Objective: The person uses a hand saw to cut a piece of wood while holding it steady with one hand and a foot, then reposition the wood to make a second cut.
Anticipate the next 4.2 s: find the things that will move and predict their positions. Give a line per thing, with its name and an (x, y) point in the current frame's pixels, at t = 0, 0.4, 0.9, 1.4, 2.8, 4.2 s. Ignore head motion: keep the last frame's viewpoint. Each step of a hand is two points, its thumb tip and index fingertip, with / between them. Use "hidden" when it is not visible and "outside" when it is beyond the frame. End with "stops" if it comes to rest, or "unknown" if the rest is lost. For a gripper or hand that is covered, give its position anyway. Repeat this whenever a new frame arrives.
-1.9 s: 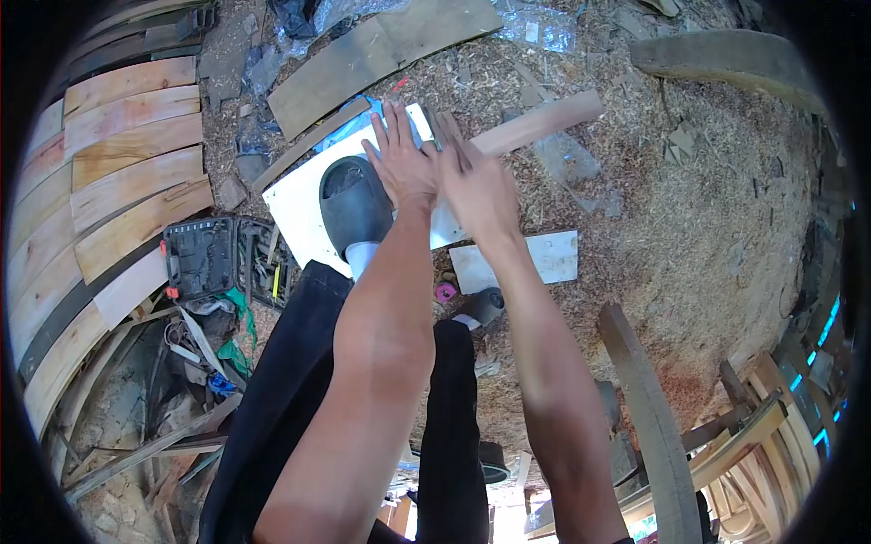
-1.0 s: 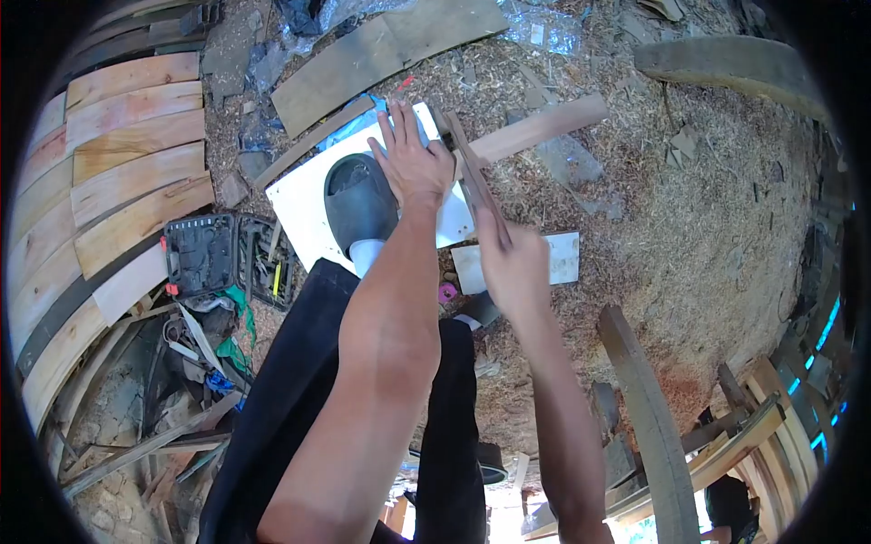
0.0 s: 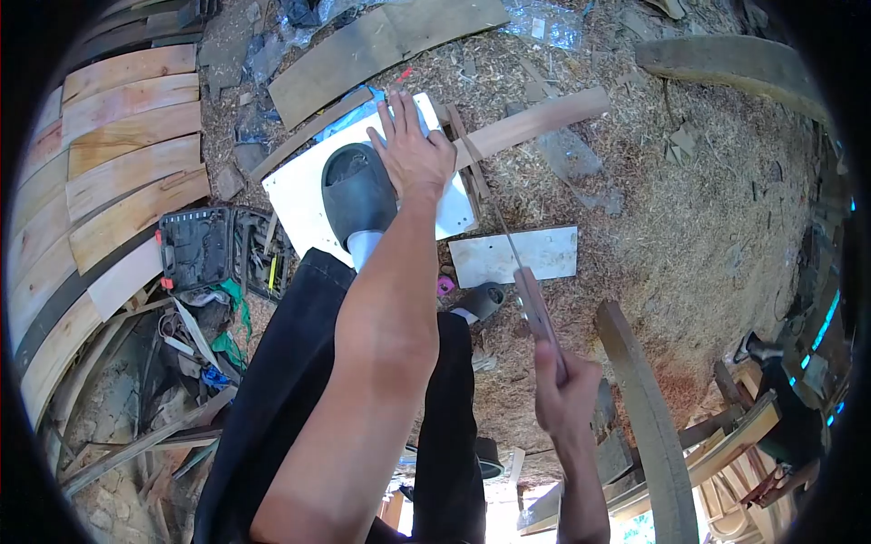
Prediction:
hand saw with wooden handle: (521, 272) (531, 274) (560, 298) (494, 205) (466, 141) (486, 194)
right hand: (536, 337)/(538, 377) (558, 343)/(557, 374) (589, 402)/(578, 431) (516, 257)/(516, 290) (471, 156)/(479, 184) (498, 229)/(509, 275)

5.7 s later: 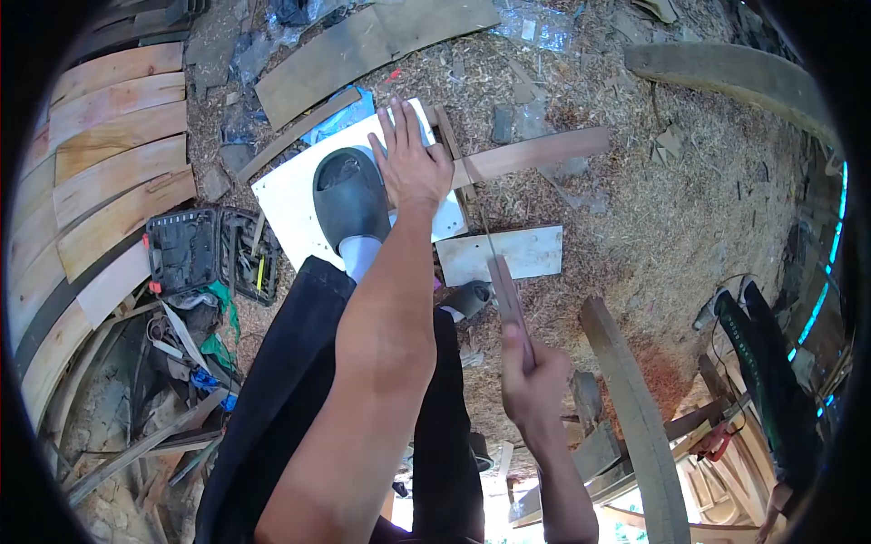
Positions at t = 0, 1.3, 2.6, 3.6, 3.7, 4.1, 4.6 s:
hand saw with wooden handle: (497, 265) (479, 208) (483, 210) (468, 154) (473, 176) (484, 227) (489, 250)
right hand: (508, 325)/(508, 365) (486, 266)/(483, 276) (490, 261)/(488, 294) (470, 172)/(475, 195) (473, 210)/(473, 224) (493, 284)/(494, 323) (494, 312)/(490, 348)

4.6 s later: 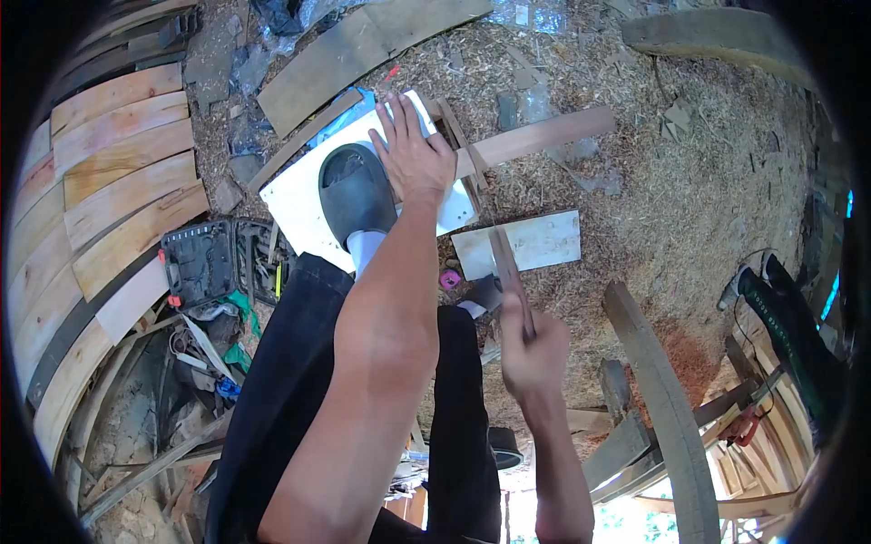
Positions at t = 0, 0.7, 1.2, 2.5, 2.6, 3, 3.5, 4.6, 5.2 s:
hand saw with wooden handle: (497, 234) (485, 184) (465, 136) (515, 270) (516, 265) (470, 139) (487, 193) (499, 233) (498, 227)
right hand: (506, 298)/(506, 336) (488, 221)/(493, 255) (464, 144)/(469, 166) (528, 355)/(524, 370) (527, 344)/(523, 360) (475, 162)/(479, 179) (488, 234)/(491, 261) (508, 306)/(508, 332) (513, 304)/(513, 330)

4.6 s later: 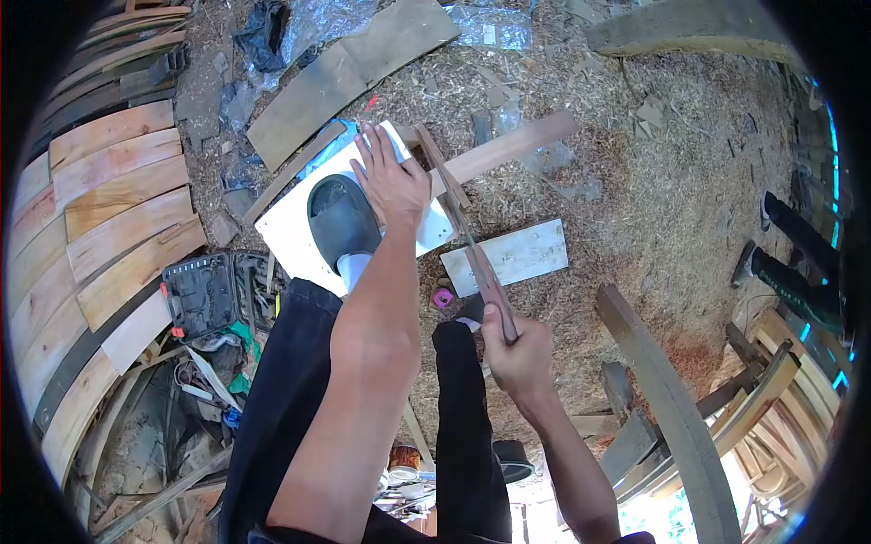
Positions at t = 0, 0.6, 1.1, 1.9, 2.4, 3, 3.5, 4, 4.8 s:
hand saw with wooden handle: (471, 245) (470, 240) (468, 235) (465, 226) (464, 226) (443, 182) (438, 160) (479, 254) (441, 170)
right hand: (484, 311)/(489, 335) (489, 308)/(493, 333) (484, 301)/(486, 321) (482, 291)/(485, 309) (480, 290)/(486, 316) (447, 221)/(454, 250) (437, 180)/(451, 198) (494, 330)/(495, 349) (442, 199)/(456, 225)

